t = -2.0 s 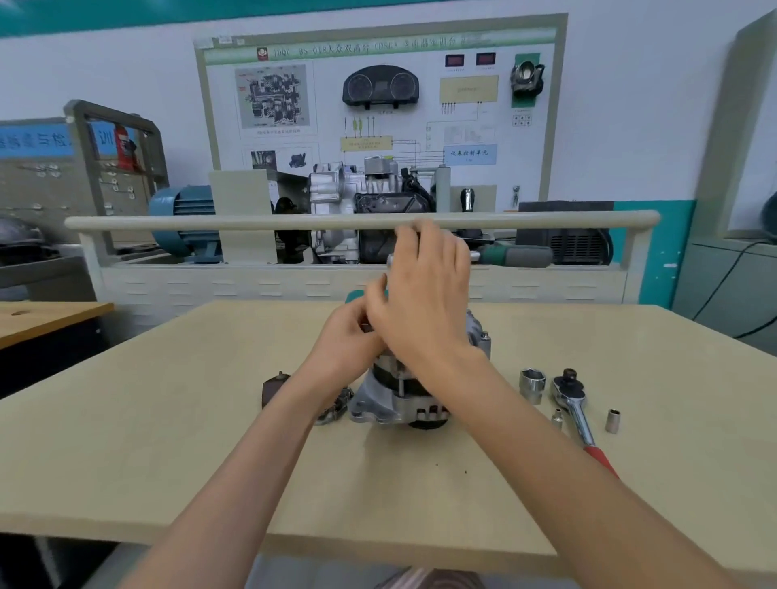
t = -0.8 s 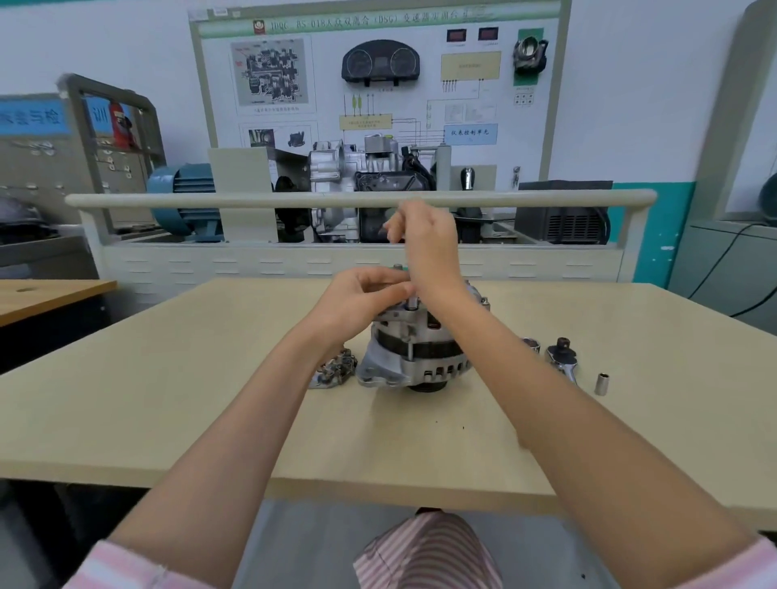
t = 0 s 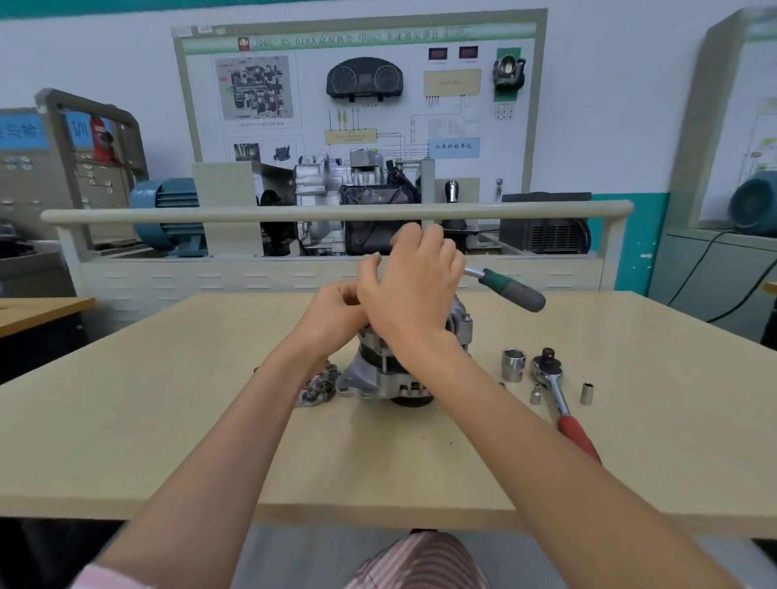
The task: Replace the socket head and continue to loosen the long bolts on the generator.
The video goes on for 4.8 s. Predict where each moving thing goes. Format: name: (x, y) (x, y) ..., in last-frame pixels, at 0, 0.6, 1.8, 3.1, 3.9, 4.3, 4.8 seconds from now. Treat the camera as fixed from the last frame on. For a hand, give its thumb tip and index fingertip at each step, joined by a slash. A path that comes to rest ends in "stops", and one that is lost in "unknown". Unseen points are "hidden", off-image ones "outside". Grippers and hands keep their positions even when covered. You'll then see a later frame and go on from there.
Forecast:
ratchet wrench with green and grey handle: (471, 272) (438, 232) (390, 242) (483, 235) (427, 238) (461, 234) (489, 239)
left hand: (372, 317)/(392, 309) (368, 314)/(381, 301) (390, 312)/(400, 307) (409, 305)/(416, 309) (433, 303)/(435, 292) (421, 308)/(425, 310) (406, 309)/(416, 305)
right hand: (378, 253)/(398, 252) (346, 248)/(366, 251) (371, 225)/(368, 259) (387, 236)/(399, 263) (424, 208)/(426, 242) (396, 229)/(405, 262) (384, 243)/(400, 257)

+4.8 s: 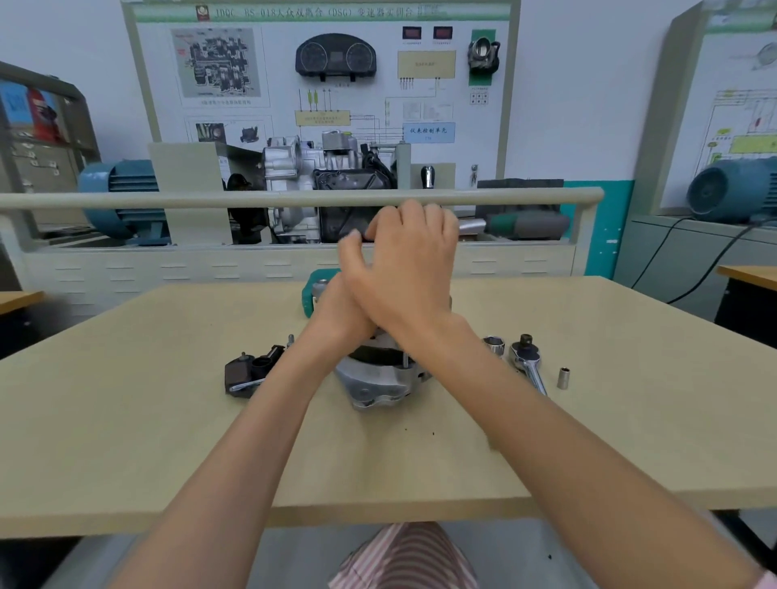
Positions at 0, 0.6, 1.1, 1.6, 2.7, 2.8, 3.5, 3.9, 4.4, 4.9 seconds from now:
ratchet wrench with green and grey handle: (471, 226) (455, 219) (476, 231) (476, 232) (493, 241) (453, 220) (389, 230) (445, 218) (456, 218) (472, 226)
left hand: (386, 299)/(397, 295) (389, 299)/(395, 303) (382, 302)/(389, 306) (382, 301)/(390, 306) (382, 306)/(391, 312) (400, 301)/(409, 302) (415, 294)/(421, 285) (395, 302)/(409, 307) (386, 306)/(397, 311) (386, 301)/(401, 311)
right hand: (362, 230)/(379, 245) (366, 228)/(372, 252) (374, 233)/(387, 240) (372, 240)/(381, 247) (381, 233)/(395, 240) (376, 214)/(380, 248) (400, 186)/(399, 231) (377, 205)/(385, 243) (374, 215)/(375, 249) (377, 223)/(382, 246)

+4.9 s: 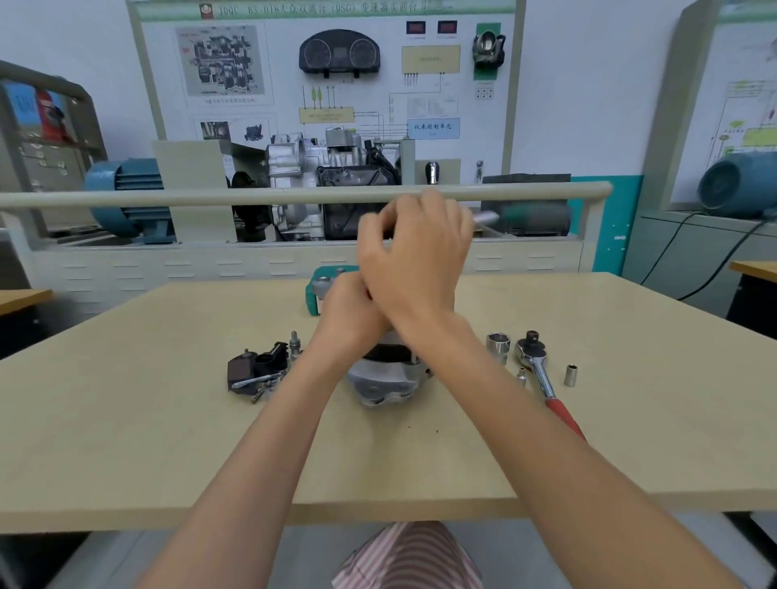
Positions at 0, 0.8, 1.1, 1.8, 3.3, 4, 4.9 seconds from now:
ratchet wrench with green and grey handle: (476, 219) (382, 217) (450, 209) (402, 225) (406, 228) (476, 247) (399, 234)
left hand: (388, 297)/(404, 306) (412, 296)/(416, 280) (404, 298)/(406, 296) (416, 290)/(416, 278) (419, 292)/(418, 278) (402, 292)/(408, 283) (397, 297)/(405, 293)
right hand: (379, 216)/(384, 240) (405, 182)/(393, 217) (387, 203)/(383, 231) (395, 176)/(378, 223) (394, 187)/(394, 229) (395, 222)/(401, 247) (372, 222)/(383, 249)

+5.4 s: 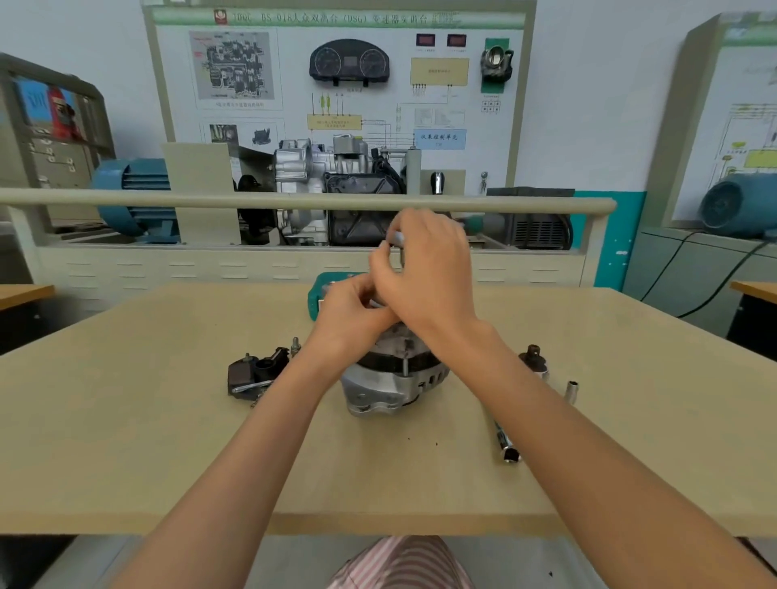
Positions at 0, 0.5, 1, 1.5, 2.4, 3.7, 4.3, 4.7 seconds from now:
ratchet wrench with green and grey handle: (447, 231) (415, 237) (413, 234) (484, 238) (422, 220) (457, 220) (409, 234) (483, 241)
left hand: (402, 307)/(405, 303) (414, 300)/(418, 289) (413, 304)/(417, 294) (387, 304)/(396, 303) (409, 313)/(419, 304) (398, 307)/(405, 305) (416, 307)/(422, 292) (391, 311)/(405, 314)
right hand: (385, 236)/(395, 237) (389, 221)/(393, 257) (389, 213)/(400, 255) (372, 239)/(384, 252) (406, 217)/(391, 254) (369, 224)/(373, 254) (406, 191)/(395, 245) (385, 234)/(386, 252)

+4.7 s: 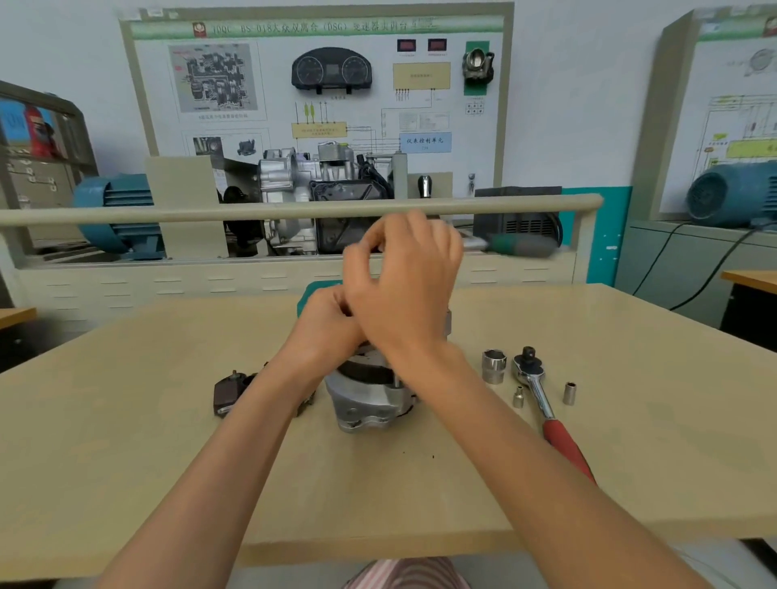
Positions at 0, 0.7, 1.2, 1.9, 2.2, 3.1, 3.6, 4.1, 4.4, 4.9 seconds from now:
ratchet wrench with green and grey handle: (469, 244) (390, 245) (392, 244) (415, 236) (397, 251) (468, 242) (479, 245) (482, 253) (361, 240) (354, 240)
left hand: (379, 320)/(392, 324) (405, 316)/(411, 298) (403, 318)/(410, 302) (386, 322)/(394, 319) (406, 316)/(406, 302) (376, 316)/(383, 316) (373, 318)/(381, 321) (377, 315)/(387, 321) (402, 319)/(402, 310) (398, 320)/(400, 314)
right hand: (367, 242)/(369, 260) (385, 197)/(380, 244) (382, 197)/(388, 247) (371, 232)/(365, 264) (387, 198)/(393, 250) (355, 238)/(366, 255) (357, 246)/(378, 248) (355, 233)/(374, 248) (406, 191)/(387, 239) (394, 197)/(375, 254)

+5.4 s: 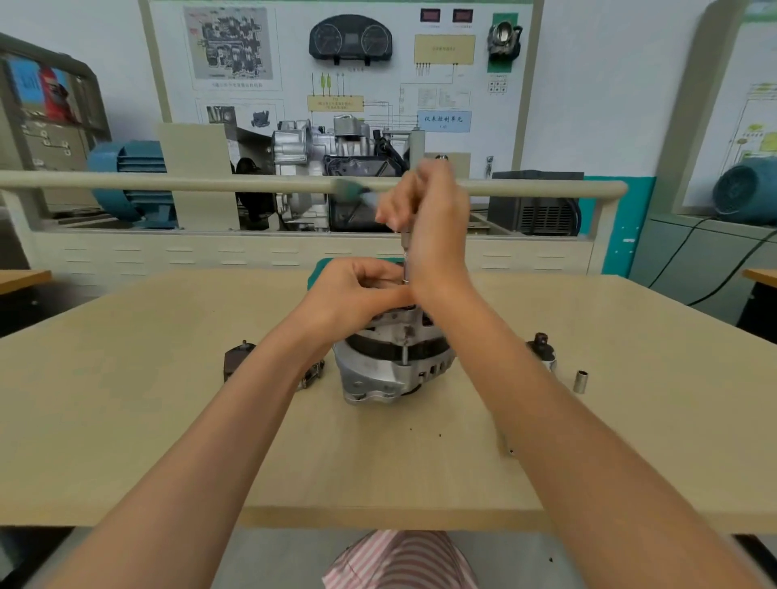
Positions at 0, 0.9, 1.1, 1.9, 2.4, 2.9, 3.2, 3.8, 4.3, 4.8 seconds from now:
ratchet wrench with green and grey handle: (379, 204) (411, 215) (492, 207) (377, 218) (400, 218) (406, 218) (488, 214) (513, 235) (485, 210) (445, 196)
left hand: (411, 297)/(420, 289) (417, 296)/(420, 287) (384, 296)/(388, 299) (416, 286)/(423, 282) (415, 291)/(423, 284) (419, 295)/(423, 284) (383, 294)/(396, 288) (392, 287)/(404, 280) (388, 296)/(397, 295) (391, 297)/(400, 297)
right hand: (418, 166)/(397, 215) (401, 183)/(393, 226) (369, 208)/(390, 221) (390, 165)/(397, 212) (392, 164)/(398, 210) (408, 156)/(414, 205) (369, 219)/(378, 235) (382, 225)/(399, 228) (369, 221)/(376, 242) (380, 201)/(374, 238)

